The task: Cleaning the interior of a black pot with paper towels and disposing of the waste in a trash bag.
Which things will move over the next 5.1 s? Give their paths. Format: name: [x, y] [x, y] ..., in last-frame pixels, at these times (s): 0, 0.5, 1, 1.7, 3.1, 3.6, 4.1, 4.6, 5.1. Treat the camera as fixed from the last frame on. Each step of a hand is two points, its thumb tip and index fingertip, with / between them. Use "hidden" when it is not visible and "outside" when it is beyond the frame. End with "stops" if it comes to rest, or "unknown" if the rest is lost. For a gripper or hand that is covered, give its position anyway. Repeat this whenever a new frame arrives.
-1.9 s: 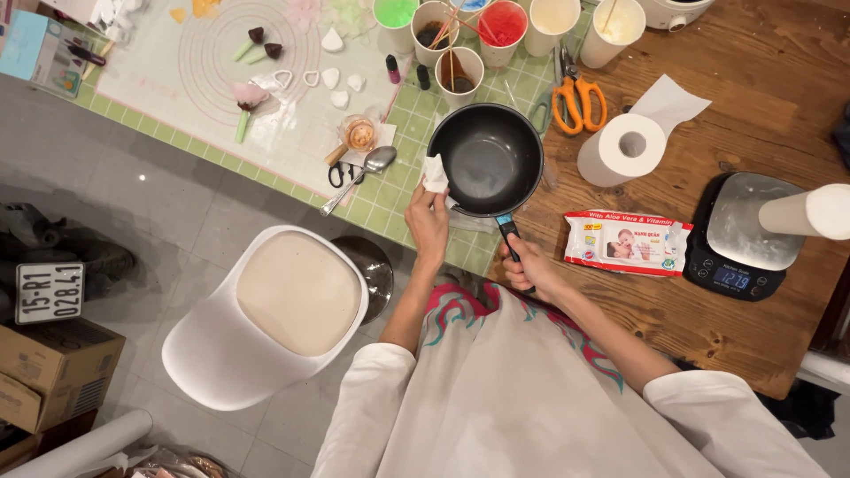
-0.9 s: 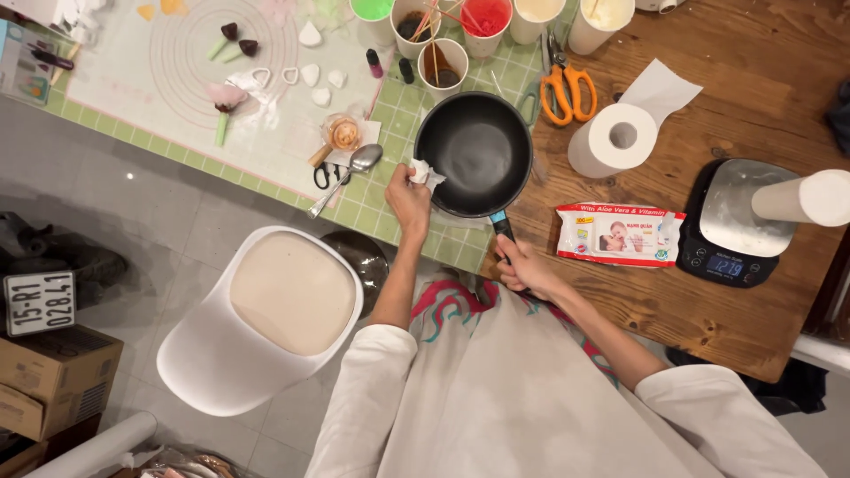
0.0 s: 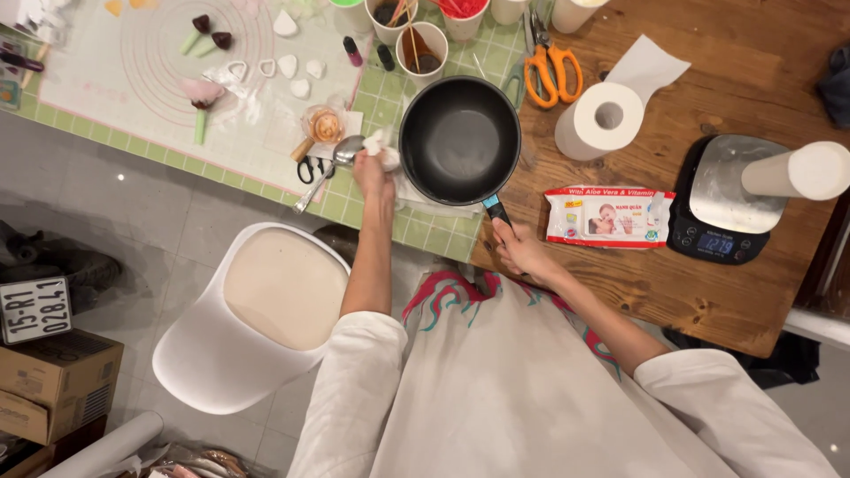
black pot with blue-trimmed handle: [460, 139] [461, 144] [468, 145] [461, 142] [452, 144] [449, 137] [449, 135] [449, 132] [436, 142]
crumpled white paper towel: [381, 147] [411, 156] [406, 167] [418, 164] [431, 171] [433, 165] [434, 166] [453, 182] [446, 172]
left hand: [383, 151]/[378, 141] [415, 162]/[398, 166] [409, 171]/[409, 173] [414, 160]/[404, 158] [422, 183]/[428, 164] [423, 177]/[432, 174] [420, 179]/[431, 171] [444, 185]/[451, 175] [445, 170]/[453, 164]
right hand: [496, 221]/[503, 244] [499, 227]/[507, 248] [501, 226]/[508, 248] [502, 224]/[511, 246] [500, 221]/[512, 239] [502, 210]/[514, 226] [502, 207]/[514, 226] [501, 203]/[516, 224] [494, 208]/[512, 227]

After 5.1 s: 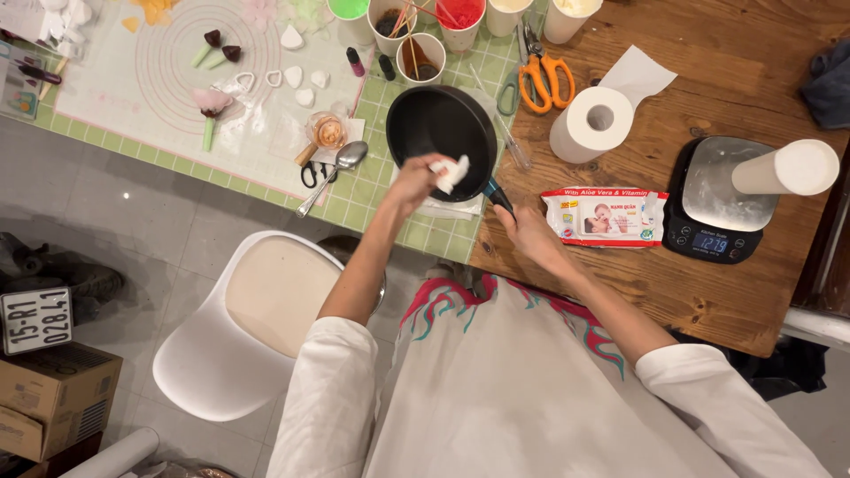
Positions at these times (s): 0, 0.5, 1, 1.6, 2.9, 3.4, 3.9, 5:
crumpled white paper towel: [450, 173] hidden hidden hidden [443, 180] [441, 189] [440, 193] [426, 185]
left hand: [449, 170]/[458, 165] [402, 148]/[412, 134] [410, 172]/[424, 145] [422, 176]/[427, 137] [431, 167]/[436, 165] [434, 183]/[436, 179] [427, 196]/[437, 185] [415, 193]/[423, 184]
right hand: [497, 207]/[515, 226] [499, 208]/[517, 228] [504, 204]/[520, 223] [506, 202]/[520, 220] [506, 203]/[525, 229] [508, 202]/[525, 224] [509, 203]/[527, 226] [512, 200]/[534, 225]

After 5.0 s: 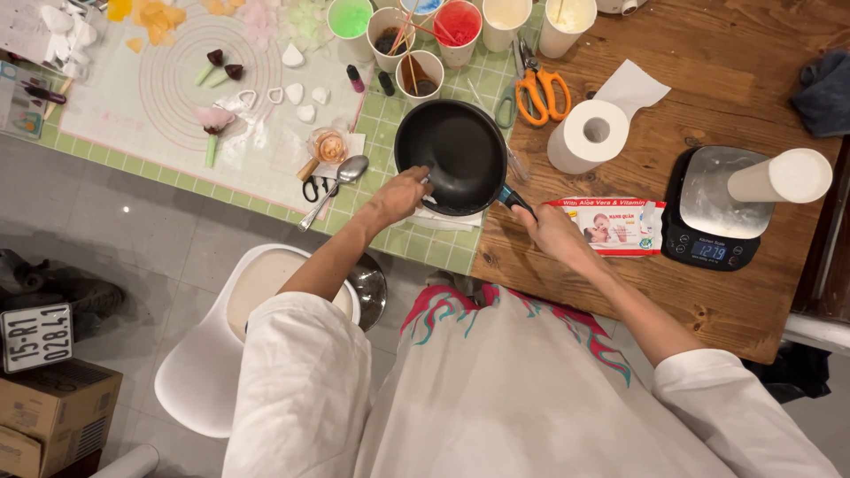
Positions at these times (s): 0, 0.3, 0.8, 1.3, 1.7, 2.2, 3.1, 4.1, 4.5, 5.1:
black pot with blue-trimmed handle: [450, 157] [450, 158] [466, 145] [459, 151] [456, 152] [457, 152] [457, 151] [458, 152] [473, 143] [471, 144]
crumpled white paper towel: [428, 195] [427, 198] [400, 150] hidden hidden hidden hidden hidden [434, 185] [457, 170]
left hand: [417, 203]/[424, 194] [415, 207]/[423, 201] [409, 159]/[410, 155] [430, 182]/[436, 174] [436, 187]/[441, 179] [438, 189]/[440, 181] [435, 183]/[440, 177] [443, 193]/[442, 181] [424, 192]/[426, 190] [444, 172]/[448, 167]

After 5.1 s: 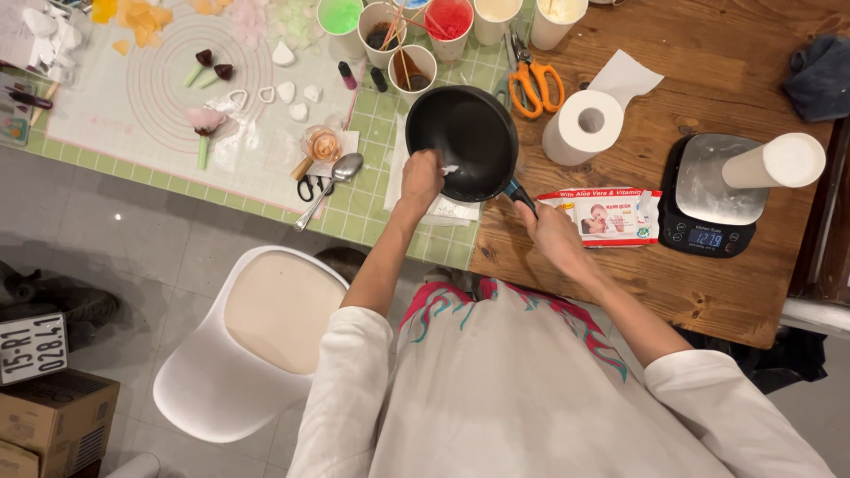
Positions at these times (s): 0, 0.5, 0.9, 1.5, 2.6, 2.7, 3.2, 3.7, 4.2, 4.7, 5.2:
crumpled white paper towel: [448, 170] [449, 179] [443, 187] [452, 182] [438, 193] [450, 200] [425, 170] [429, 178] [435, 187] [423, 174] [454, 193]
left hand: [434, 173]/[438, 167] [436, 182]/[440, 167] [435, 177]/[434, 174] [440, 185]/[440, 177] [438, 190]/[439, 188] [443, 195]/[445, 192] [420, 168]/[422, 162] [418, 179]/[426, 177] [424, 181]/[429, 183] [412, 172]/[417, 161] [459, 203]/[455, 193]

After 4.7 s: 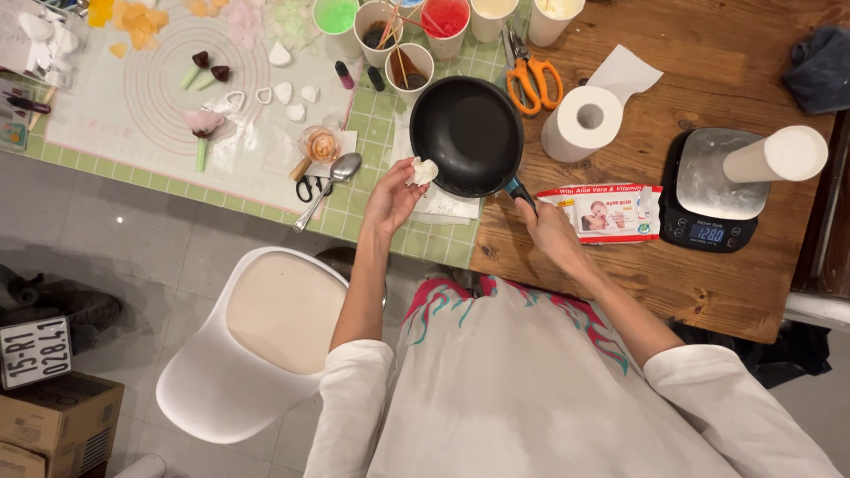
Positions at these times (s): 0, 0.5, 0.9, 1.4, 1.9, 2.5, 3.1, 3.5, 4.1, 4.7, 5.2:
black pot with blue-trimmed handle: [466, 135] [467, 136] [465, 138] [466, 138] [466, 137] [466, 137] [467, 137] [466, 136] [465, 140] [460, 155] [453, 157]
crumpled white paper towel: [422, 171] [453, 189] [465, 193] [471, 195] [468, 191] [470, 197] [473, 198] [474, 195] [469, 192] [418, 156] [557, 164]
left hand: [411, 169]/[416, 158] [459, 200]/[455, 189] [456, 210]/[463, 196] [465, 200]/[470, 193] [474, 194]/[471, 189] [472, 199]/[473, 190] [481, 196]/[479, 192] [484, 190]/[480, 188] [471, 184]/[473, 184] [409, 159]/[418, 153] [535, 183]/[545, 162]
right hand: [518, 200]/[533, 223] [518, 202]/[528, 222] [518, 204]/[529, 226] [516, 206]/[531, 231] [515, 206]/[530, 230] [514, 206]/[528, 229] [512, 206]/[526, 230] [507, 207]/[521, 229] [507, 211]/[517, 231] [503, 219]/[511, 243] [539, 228]/[539, 227]

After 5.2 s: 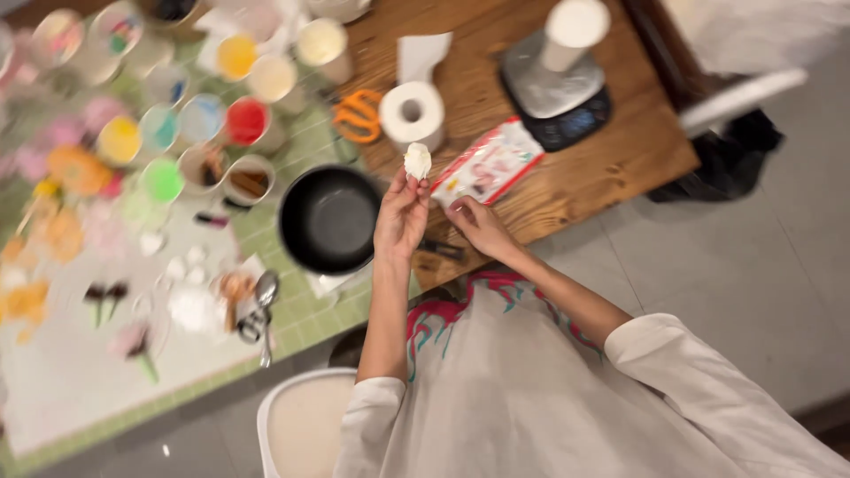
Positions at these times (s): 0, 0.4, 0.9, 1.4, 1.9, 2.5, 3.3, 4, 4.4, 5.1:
crumpled white paper towel: [417, 161] [605, 183] [712, 174] hidden hidden hidden hidden hidden hidden hidden
left hand: [411, 187]/[408, 165] [585, 196]/[587, 187] [703, 180]/[696, 172] [704, 170]/[711, 173] [648, 84]/[654, 82] outside outside/[735, 5] [742, 45]/[691, 51] [744, 16]/[697, 24] [632, 79]/[644, 64]
right hand: [450, 213]/[453, 211] [620, 208]/[605, 214] [760, 254]/[742, 260] [796, 156]/[782, 161] outside outside outside outside outside unknown

